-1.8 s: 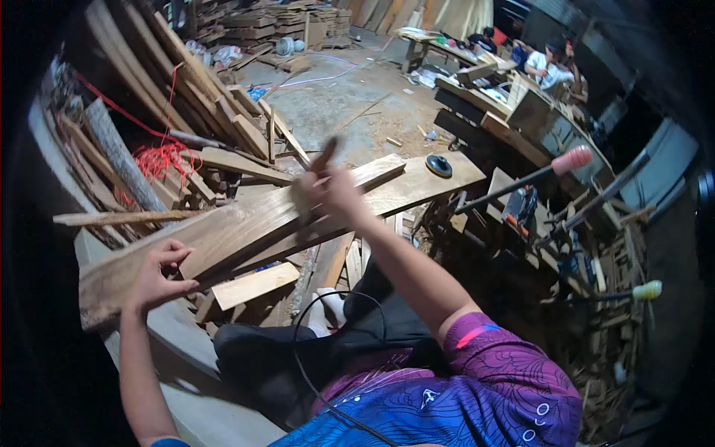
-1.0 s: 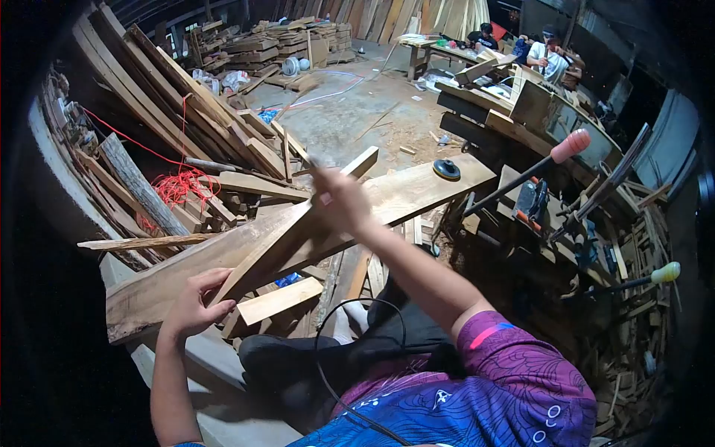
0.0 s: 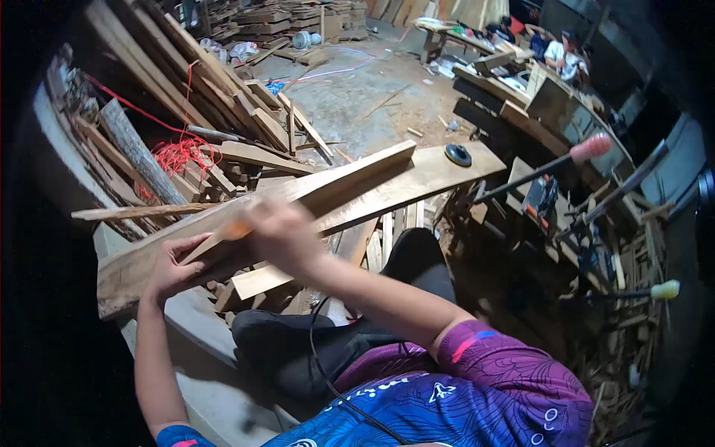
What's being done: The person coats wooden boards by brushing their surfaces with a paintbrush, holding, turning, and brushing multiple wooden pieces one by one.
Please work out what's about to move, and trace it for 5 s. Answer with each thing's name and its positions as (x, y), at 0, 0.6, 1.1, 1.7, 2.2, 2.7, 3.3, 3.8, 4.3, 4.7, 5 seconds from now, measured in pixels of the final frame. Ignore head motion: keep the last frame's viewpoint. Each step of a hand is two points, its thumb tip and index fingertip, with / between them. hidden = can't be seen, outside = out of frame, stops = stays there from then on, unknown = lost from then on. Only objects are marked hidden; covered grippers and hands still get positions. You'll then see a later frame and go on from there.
wooden-handled paintbrush: (246, 223) (413, 158) (216, 234) (214, 232) (234, 223) (437, 146) (363, 165) (199, 248) (417, 156) (219, 218) (435, 145)
narrow wooden board: (304, 194) (285, 212) (310, 196) (313, 201) (320, 205) (300, 214) (311, 209) (328, 200) (318, 206) (334, 196) (312, 206)
left hand: (202, 268)/(209, 237) (200, 271)/(211, 242) (205, 270)/(205, 237) (217, 275)/(219, 240) (225, 262)/(218, 223) (222, 265)/(219, 234) (222, 266)/(219, 232) (220, 269)/(216, 242) (224, 265)/(220, 235) (215, 265)/(211, 246) (217, 268)/(216, 237)
right hand: (262, 229)/(248, 215) (409, 152)/(414, 154) (227, 242)/(218, 228) (221, 241)/(218, 225) (237, 227)/(234, 215) (429, 146)/(436, 135) (350, 166)/(354, 170) (209, 246)/(208, 234) (416, 145)/(416, 132) (219, 232)/(225, 223) (427, 143)/(430, 145)

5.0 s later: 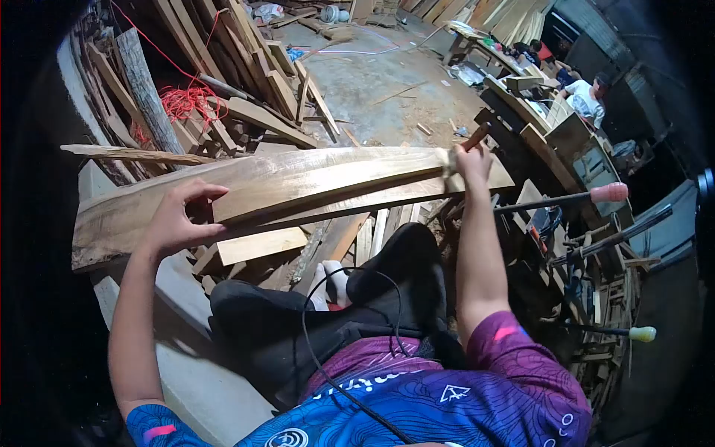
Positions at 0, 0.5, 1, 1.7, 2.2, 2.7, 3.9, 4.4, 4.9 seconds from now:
wooden-handled paintbrush: (464, 149) (253, 173) (335, 172) (410, 154) (369, 149) (247, 215) (324, 166) (243, 214) (446, 147)
narrow wooden board: (341, 182) (357, 173) (354, 180) (345, 173) (339, 180) (352, 176) (346, 176) (347, 179) (322, 181)
left hand: (221, 232)/(224, 196) (220, 228)/(222, 194) (224, 231)/(224, 196) (220, 224)/(225, 189) (216, 231)/(218, 199) (212, 237)/(218, 204) (211, 238)/(210, 205) (218, 241)/(217, 209) (216, 237)/(218, 201)
right hand: (456, 145)/(458, 147) (249, 186)/(254, 183) (339, 172)/(337, 169) (419, 145)/(412, 133) (372, 152)/(372, 145) (249, 214)/(251, 214) (318, 177)/(310, 155) (260, 221)/(242, 201) (438, 144)/(443, 144)

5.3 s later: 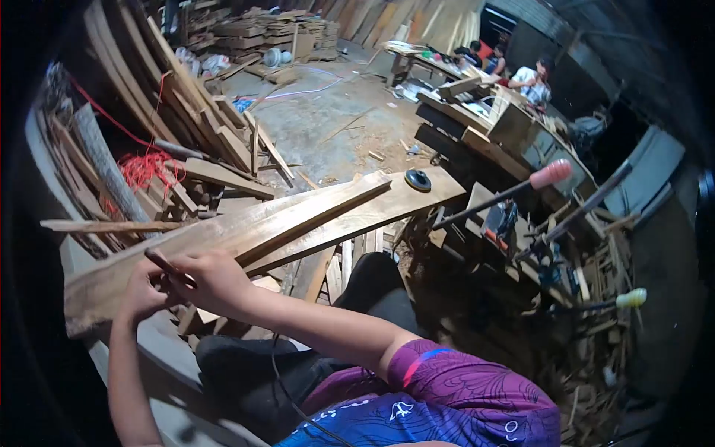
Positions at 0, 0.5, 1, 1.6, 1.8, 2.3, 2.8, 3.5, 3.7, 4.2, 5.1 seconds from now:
wooden-handled paintbrush: (173, 274) (349, 172) (310, 182) (160, 271) (278, 195) (178, 254) (385, 171) (364, 185) (321, 198) (348, 190) (371, 169)
narrow wooden board: (285, 227) (256, 237) (254, 234) (255, 238) (244, 243) (258, 236) (245, 242) (235, 249) (229, 249) (225, 256) (234, 251)
right hand: (180, 281)/(178, 271) (347, 171)/(349, 168) (304, 185)/(304, 183) (164, 282)/(164, 268) (272, 197)/(277, 190) (171, 261)/(176, 254) (377, 172)/(387, 172) (351, 186)/(361, 185) (310, 197)/(320, 198) (332, 188)/(339, 185) (359, 172)/(368, 168)

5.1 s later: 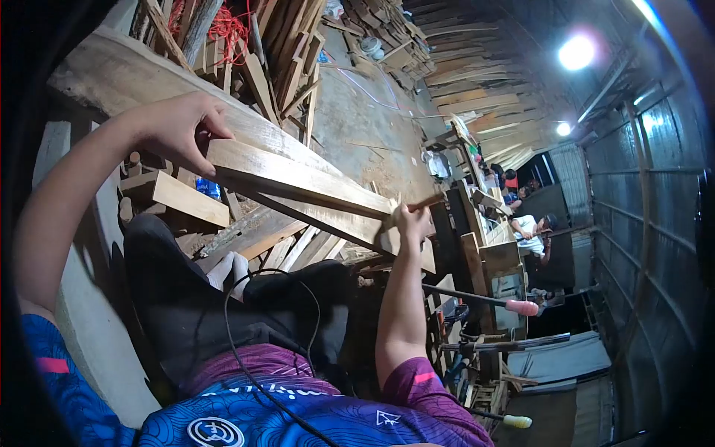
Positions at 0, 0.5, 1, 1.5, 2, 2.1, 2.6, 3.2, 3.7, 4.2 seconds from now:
wooden-handled paintbrush: (409, 209) (352, 168) (251, 149) (398, 195) (289, 144) (344, 163) (262, 134) (335, 157) (385, 202) (257, 156)
narrow wooden board: (311, 184) (326, 188) (337, 191) (313, 184) (331, 189) (322, 184) (334, 190) (313, 187) (292, 183) (326, 195)
left hand: (203, 176)/(229, 143) (199, 172)/(215, 138) (209, 171)/(221, 133) (201, 174)/(213, 133) stops
right hand: (401, 203)/(407, 206) (350, 163)/(355, 159) (249, 158)/(260, 141) (394, 191)/(400, 193) (276, 144)/(281, 147) (341, 158)/(338, 164) (250, 139)/(257, 135) (327, 160)/(329, 157) (378, 198)/(381, 194) (261, 164)/(270, 150)

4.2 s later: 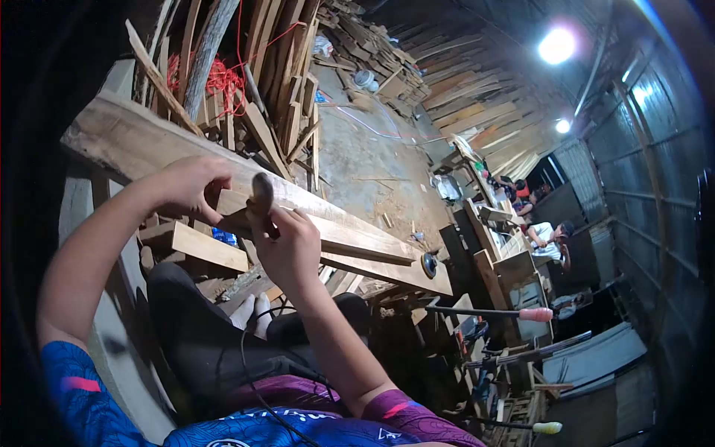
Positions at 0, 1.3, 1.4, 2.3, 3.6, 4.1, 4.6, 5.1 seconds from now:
wooden-handled paintbrush: (259, 207) (370, 227) (317, 213) (322, 227) (313, 226) (411, 247) (343, 212) (283, 206)
narrow wooden board: (326, 235) (328, 232) (330, 233) (317, 231) (321, 231) (310, 227) (322, 228) (324, 231)
right hand: (263, 214)/(271, 201) (363, 226)/(366, 223) (311, 221)/(315, 212) (309, 233)/(315, 219) (302, 229)/(306, 222) (403, 243)/(409, 246) (331, 221)/(332, 212) (283, 206)/(284, 192)

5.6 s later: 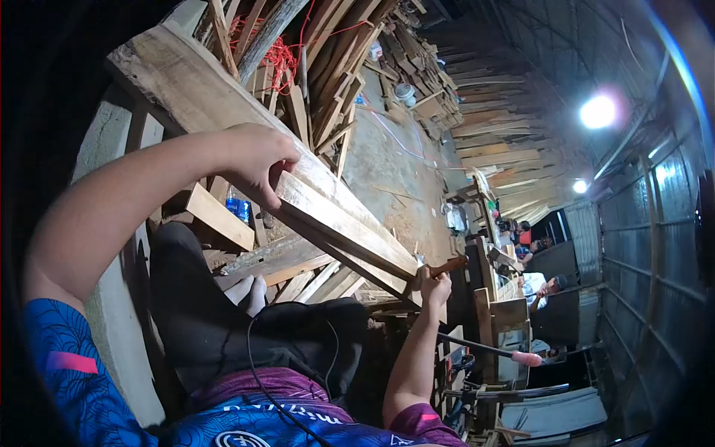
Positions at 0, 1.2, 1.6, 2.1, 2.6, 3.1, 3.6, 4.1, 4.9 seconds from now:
wooden-handled paintbrush: (432, 273) (383, 229) (394, 253) (422, 266) (345, 213) (407, 250) (420, 250) (355, 209) (371, 217)
narrow wooden board: (352, 232) (377, 244) (376, 242) (369, 238) (377, 243) (362, 233) (359, 232) (377, 242) (377, 240)
right hand: (423, 268)/(429, 270) (367, 229)/(368, 221) (397, 247)/(398, 237) (417, 263)/(422, 264) (329, 221)/(332, 211) (400, 244)/(406, 245) (413, 246)/(416, 248) (344, 216)/(344, 203) (357, 221)/(363, 207)

